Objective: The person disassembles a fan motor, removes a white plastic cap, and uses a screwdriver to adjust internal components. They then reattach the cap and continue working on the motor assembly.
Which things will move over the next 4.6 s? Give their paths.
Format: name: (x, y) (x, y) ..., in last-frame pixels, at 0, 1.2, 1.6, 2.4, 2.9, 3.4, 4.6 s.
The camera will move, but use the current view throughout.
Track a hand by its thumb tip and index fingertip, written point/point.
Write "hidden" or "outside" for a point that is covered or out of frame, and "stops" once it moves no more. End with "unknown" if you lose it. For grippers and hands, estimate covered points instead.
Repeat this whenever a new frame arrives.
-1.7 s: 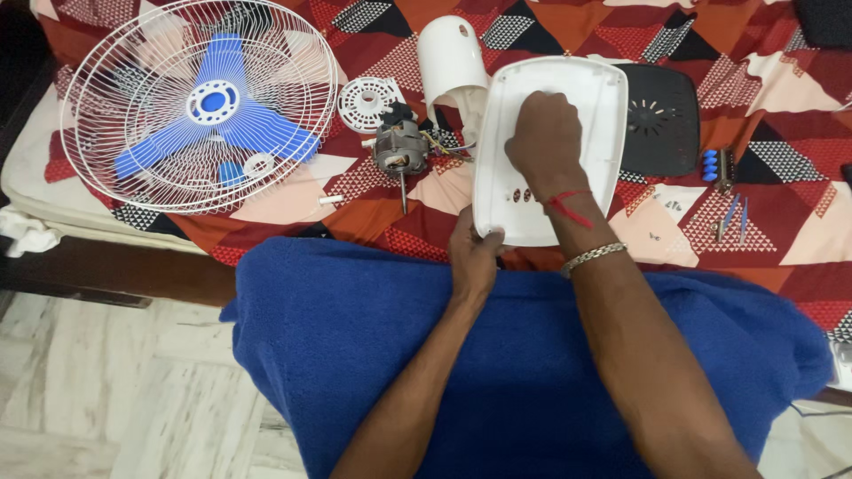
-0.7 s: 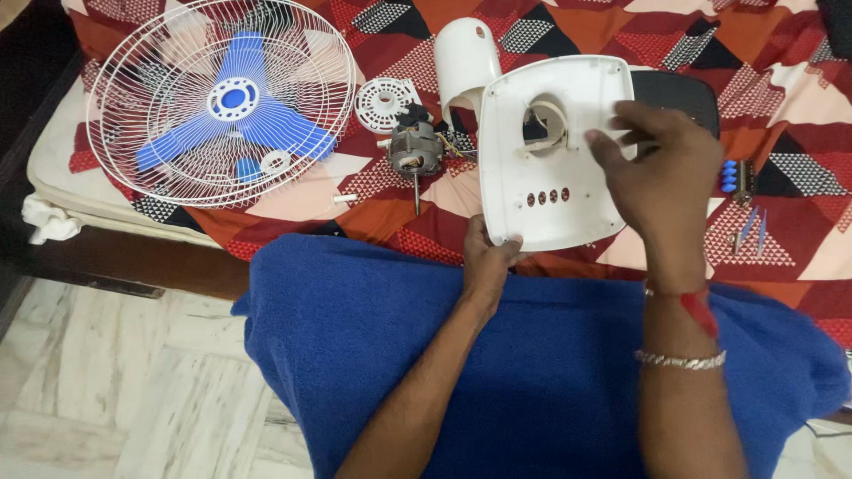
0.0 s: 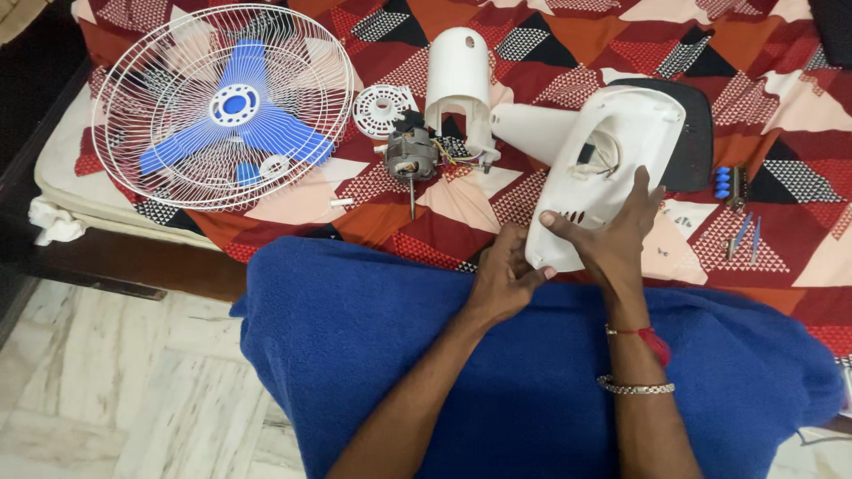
white plastic fan stand with base: (592, 162) (574, 152) (597, 142) (655, 106) (634, 109) stops
grey metal fan motor with wires: (411, 154) (411, 154) (423, 160) (421, 155) (417, 158) (415, 155) (465, 207)
left hand: (551, 269)/(537, 241) (564, 261)/(560, 205) (425, 186)/(393, 157) (448, 201)/(402, 163) (448, 198)/(399, 164) (443, 182)/(389, 140) (492, 223)/(448, 209)
right hand: (543, 222)/(645, 175) (578, 195)/(585, 180) (619, 166)/(629, 166) (697, 137)/(715, 131) (528, 181)/(538, 161) (485, 167)/(475, 139) (492, 215)/(494, 211)

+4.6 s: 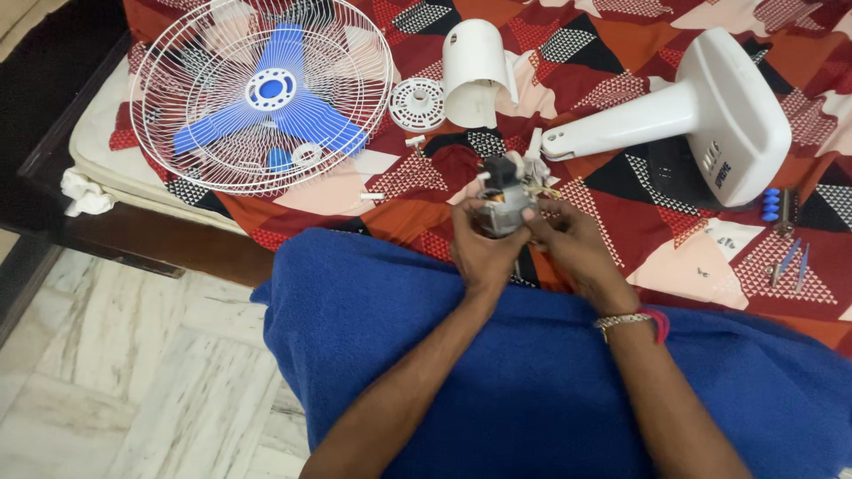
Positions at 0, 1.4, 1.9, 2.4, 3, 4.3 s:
grey metal fan motor with wires: (503, 204) (531, 206) (539, 209) (542, 204) (536, 213) (532, 210)
left hand: (528, 222)/(482, 204) (489, 213)/(488, 200) (483, 193)/(493, 186) (480, 187)/(498, 192) (498, 200)/(490, 215) (488, 194)/(478, 199)
right hand: (528, 213)/(527, 208) (536, 223)/(546, 203) (527, 235)/(560, 201) (538, 230)/(562, 194) (557, 232)/(556, 213) (797, 268)/(806, 263)

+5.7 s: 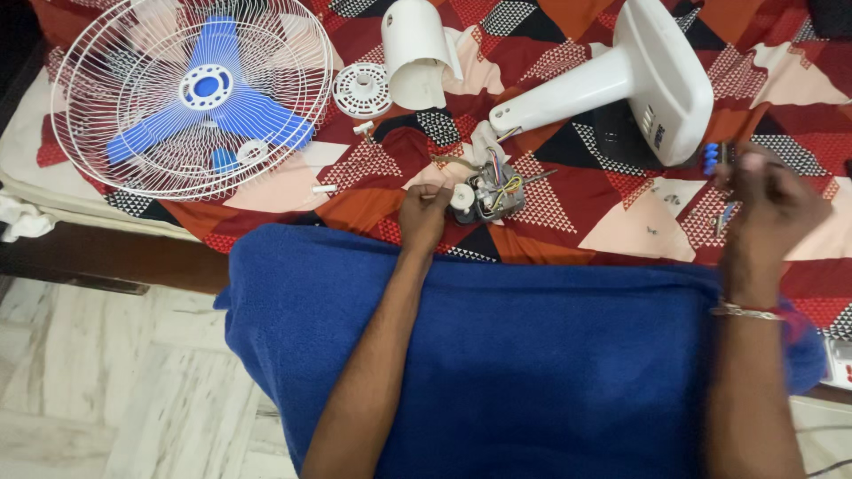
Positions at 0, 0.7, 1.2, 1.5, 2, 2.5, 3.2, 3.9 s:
small blue screwdriver: hidden (510, 169) (492, 186) (492, 186) (488, 186) (473, 185) (468, 179) hidden
right hand: (753, 163)/(741, 160) (512, 157)/(497, 164) (489, 182)/(489, 163) (495, 181)/(498, 163) (491, 183)/(494, 165) (475, 188)/(474, 165) (468, 185)/(469, 165) (474, 188)/(462, 167)

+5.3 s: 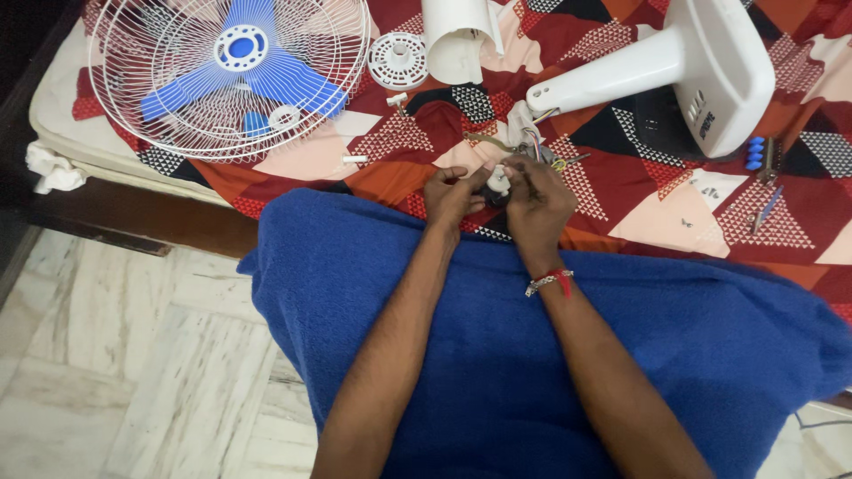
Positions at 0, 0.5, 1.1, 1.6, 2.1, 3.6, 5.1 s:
right hand: (511, 167)/(513, 162) (523, 158)/(528, 144) (528, 160)/(535, 145) (521, 163)/(523, 154) (515, 159)/(520, 148) (524, 156)/(523, 142) (524, 163)/(520, 157)

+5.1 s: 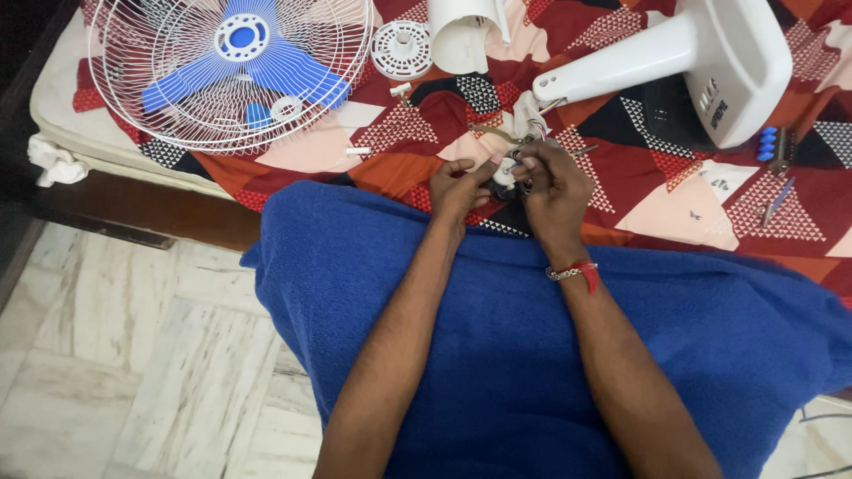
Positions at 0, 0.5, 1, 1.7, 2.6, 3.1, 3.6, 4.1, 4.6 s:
left hand: (497, 158)/(475, 165) (496, 158)/(475, 165) (497, 158)/(475, 164) (498, 159)/(476, 165) (496, 160)/(475, 164) (493, 162)/(473, 165) (496, 160)/(474, 166) (496, 160)/(474, 166) (503, 172)/(501, 130)
right hand: (530, 155)/(526, 149) (531, 156)/(523, 145) (525, 153)/(518, 143) (533, 152)/(527, 132) (522, 156)/(514, 148) (527, 153)/(512, 159) (513, 158)/(516, 151) (525, 156)/(511, 144) (515, 174)/(499, 144)

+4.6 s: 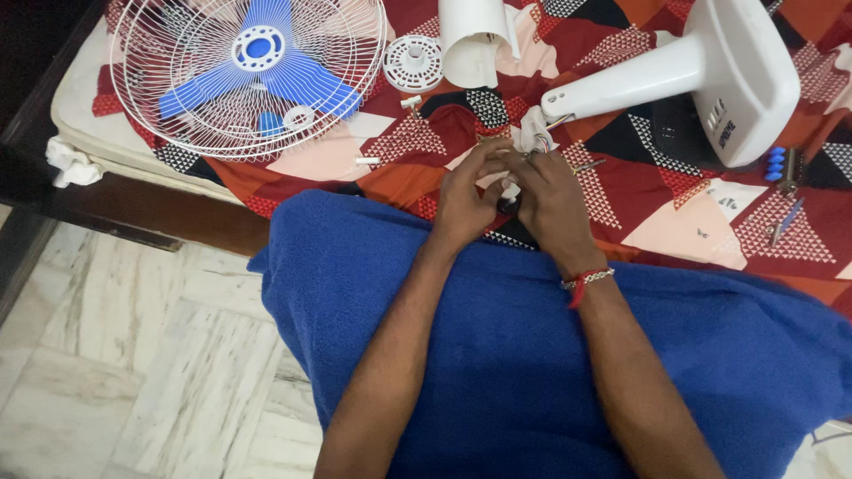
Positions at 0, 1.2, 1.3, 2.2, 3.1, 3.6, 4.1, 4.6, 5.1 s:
left hand: (509, 183)/(508, 141) (499, 171)/(500, 138) (500, 173)/(501, 137) (513, 174)/(511, 138) (501, 177)/(502, 141) (509, 204)/(506, 155) (510, 206)/(505, 157) (513, 199)/(514, 168) (513, 202)/(510, 178)
right hand: (521, 184)/(506, 155) (505, 161)/(511, 151) (509, 161)/(519, 146) (516, 164)/(509, 158) (504, 164)/(514, 164) (504, 157)/(516, 153) (512, 173)/(508, 168) (528, 158)/(538, 143) (531, 165)/(532, 150)

